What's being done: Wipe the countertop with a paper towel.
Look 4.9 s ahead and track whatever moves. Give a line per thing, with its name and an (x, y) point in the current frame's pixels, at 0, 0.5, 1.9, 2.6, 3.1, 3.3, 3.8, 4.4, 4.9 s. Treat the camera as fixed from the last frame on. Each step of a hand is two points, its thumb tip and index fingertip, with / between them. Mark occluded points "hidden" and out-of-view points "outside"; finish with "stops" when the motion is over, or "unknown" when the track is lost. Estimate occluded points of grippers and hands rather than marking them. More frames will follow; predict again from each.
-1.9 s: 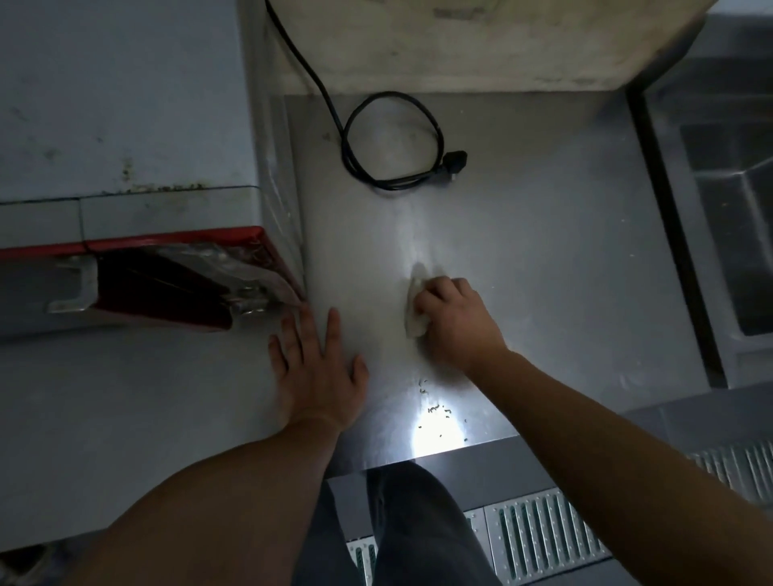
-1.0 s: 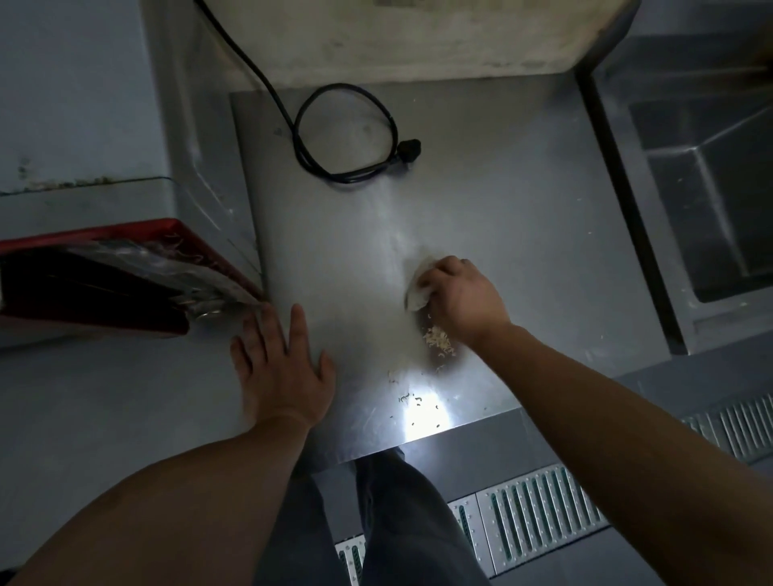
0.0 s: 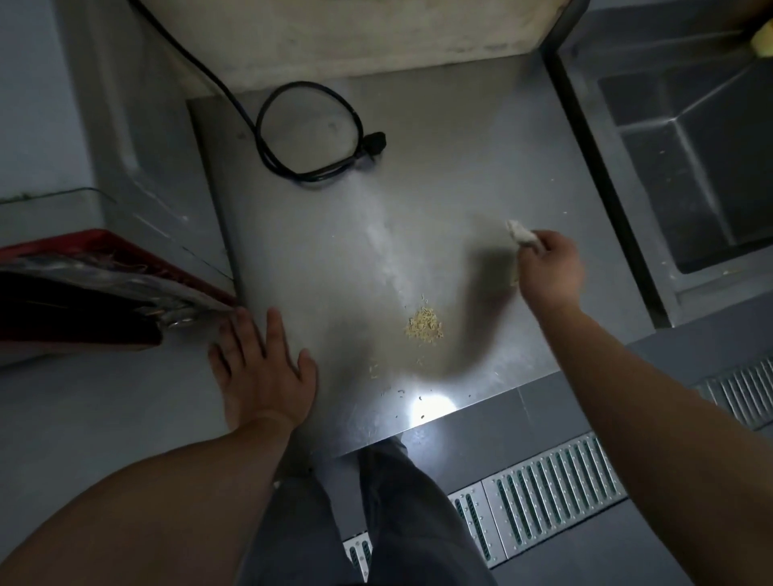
crumpled white paper towel: (524, 237) (414, 299) (429, 314) (594, 230) (585, 158) (566, 161) (530, 264) (605, 277) (507, 302)
left hand: (301, 355)/(266, 316) (301, 354)/(266, 317) (301, 355)/(266, 323) (433, 250)/(412, 208) (407, 255)/(396, 213) (402, 255)/(390, 214) (397, 258)/(387, 216) stops
right hand: (526, 254)/(521, 243) (431, 310)/(422, 295) (446, 320)/(434, 308) (612, 242)/(599, 235) (604, 159)/(592, 151) (583, 164)/(576, 156) (543, 285)/(542, 270) (623, 290)/(618, 281) (511, 312)/(505, 303)

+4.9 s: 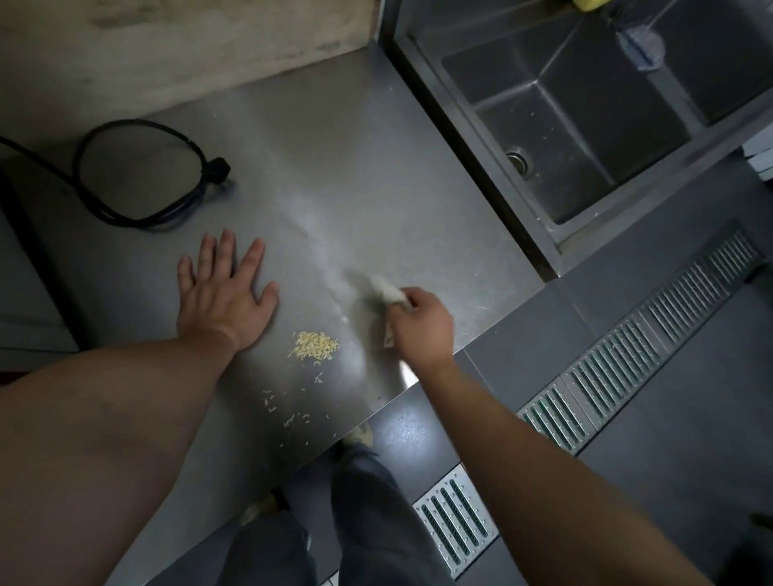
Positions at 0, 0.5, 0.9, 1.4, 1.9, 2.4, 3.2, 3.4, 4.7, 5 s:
crumpled white paper towel: (391, 296) (420, 286) (343, 298) (364, 282) (396, 281) (347, 321) (265, 475) (281, 456) (345, 414) (382, 383)
right hand: (396, 305)/(391, 297) (429, 302)/(428, 288) (355, 310)/(349, 297) (378, 297)/(376, 280) (412, 300)/(408, 281) (348, 318)/(347, 322) (282, 489)/(274, 475) (298, 467)/(292, 449) (361, 427)/(357, 406) (393, 402)/(394, 382)

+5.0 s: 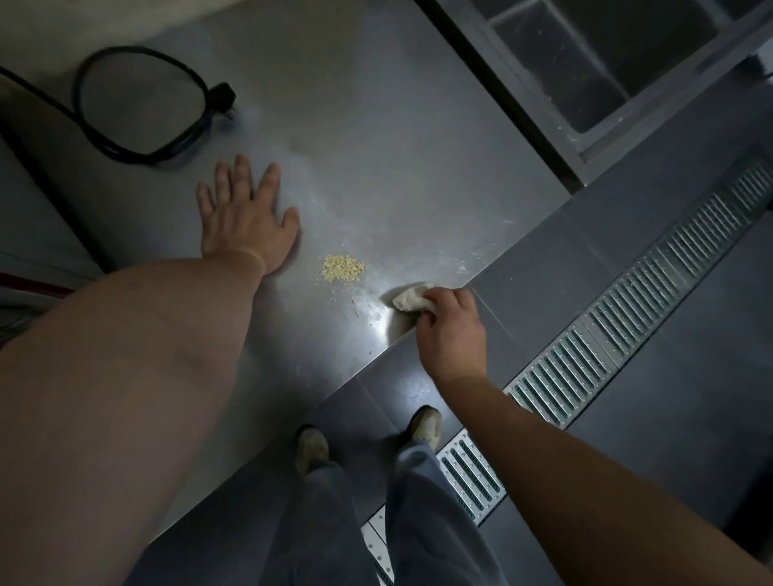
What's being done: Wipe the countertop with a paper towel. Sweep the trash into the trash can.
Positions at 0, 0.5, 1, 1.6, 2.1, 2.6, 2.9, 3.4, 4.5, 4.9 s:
crumpled white paper towel: (414, 298) (367, 275) (384, 249) (478, 289) (618, 304) (720, 307) (751, 273) outside (758, 216) (689, 201)
left hand: (290, 208)/(267, 168) (291, 210)/(268, 168) (291, 213)/(270, 169) (345, 207)/(342, 189) (536, 296)/(531, 269) (636, 320)/(628, 280) (678, 282)/(664, 265) (720, 241)/(696, 233) (689, 199)/(674, 185) (634, 193)/(622, 167)
right hand: (428, 315)/(426, 297) (367, 286)/(366, 280) (386, 259)/(390, 266) (486, 285)/(480, 280) (649, 312)/(640, 296) (734, 315)/(750, 318) (764, 283)/outside outside (768, 227)/outside (699, 208)/(698, 207)

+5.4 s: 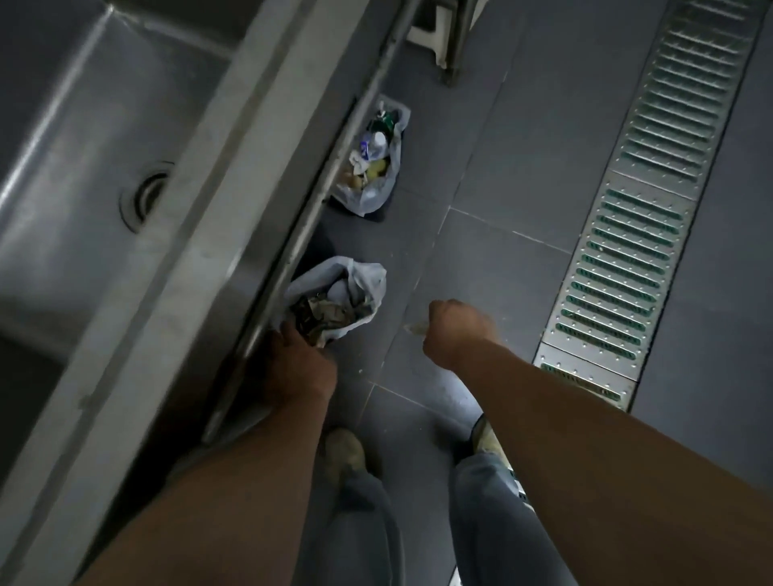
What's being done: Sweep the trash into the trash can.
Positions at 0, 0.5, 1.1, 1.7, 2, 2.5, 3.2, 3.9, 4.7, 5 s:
crumpled white paper towel: (418, 329) (407, 314) (361, 297) (388, 308) (387, 314) (399, 320) (408, 299) (432, 275) (315, 454) (170, 500)
small lined trash can with dark wrappers: (331, 302) (331, 302) (327, 305) (341, 311) (377, 317) (387, 315) (402, 332) (456, 349) (449, 503) (427, 534)
left hand: (321, 343)/(283, 319) (303, 330)/(275, 314) (304, 334)/(286, 319) (307, 341)/(284, 318) (336, 340)/(317, 313) (344, 335)/(321, 306) (363, 346)/(351, 316) (381, 384)/(362, 332) (277, 579)/(260, 458) outside/(189, 549)
right hand: (433, 333)/(434, 320) (421, 319)/(419, 309) (368, 301)/(370, 286) (395, 313)/(397, 302) (395, 322)/(395, 306) (403, 327)/(407, 310) (415, 310)/(416, 296) (449, 295)/(450, 271) (364, 486)/(355, 462) (258, 525)/(208, 490)

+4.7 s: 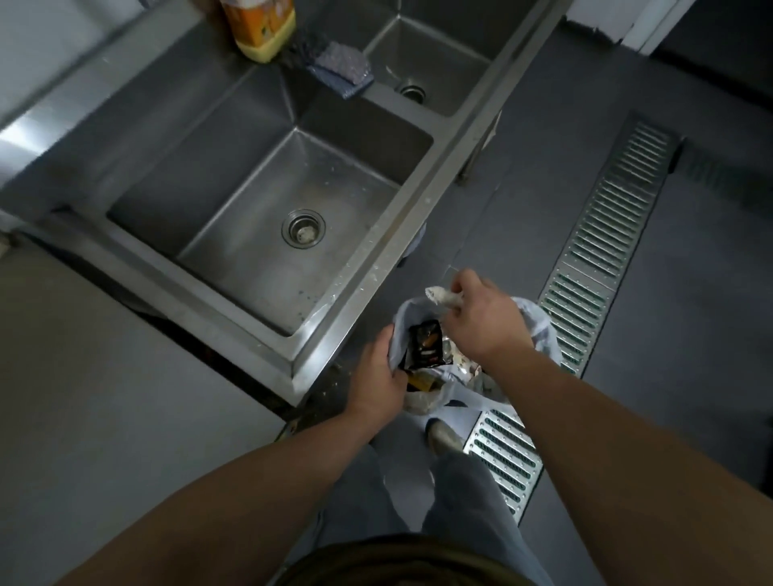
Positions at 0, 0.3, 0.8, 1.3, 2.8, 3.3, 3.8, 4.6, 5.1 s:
crumpled white paper towel: (443, 296) (422, 292) (300, 375) outside outside outside outside outside outside
small lined trash can with dark wrappers: (459, 354) (455, 352) (402, 431) outside outside outside outside outside outside
left hand: (396, 369)/(395, 327) (399, 382)/(383, 340) (360, 506)/(324, 473) outside outside outside outside outside outside
right hand: (452, 306)/(454, 295) (436, 302)/(433, 288) (321, 372)/(307, 362) outside outside outside outside outside outside

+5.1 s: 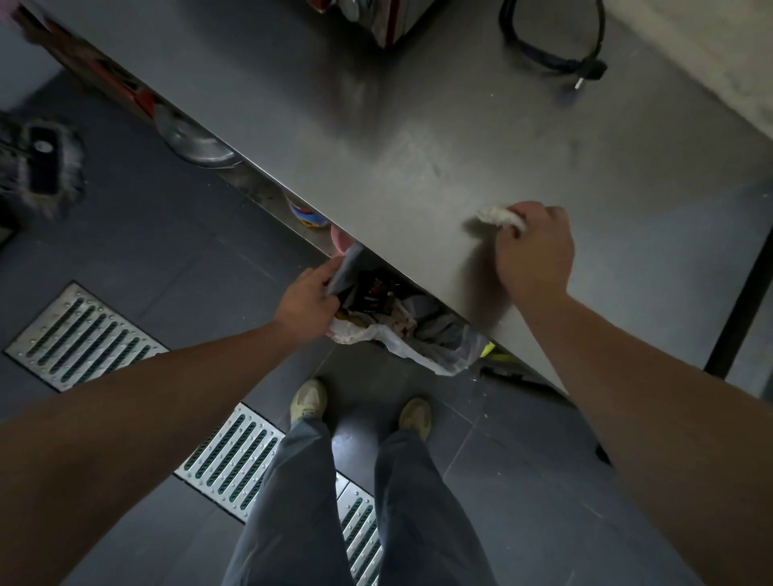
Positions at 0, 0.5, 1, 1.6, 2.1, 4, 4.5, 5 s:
crumpled white paper towel: (501, 217) (426, 282) (537, 328) (533, 285) (472, 371) outside (630, 529) (614, 509)
small lined trash can with dark wrappers: (401, 317) (391, 317) (444, 351) (460, 360) (436, 362) (633, 549) (599, 488) (573, 441)
left hand: (328, 301)/(345, 260) (341, 305)/(357, 264) (378, 324)/(396, 289) (388, 331)/(406, 295) (386, 336)/(406, 301) (603, 511)/(622, 497) unknown
right hand: (510, 232)/(509, 218) (441, 295)/(434, 274) (546, 344)/(547, 326) (553, 295)/(548, 277) (489, 387)/(485, 372) outside (629, 539)/(633, 534) (618, 519)/(618, 517)

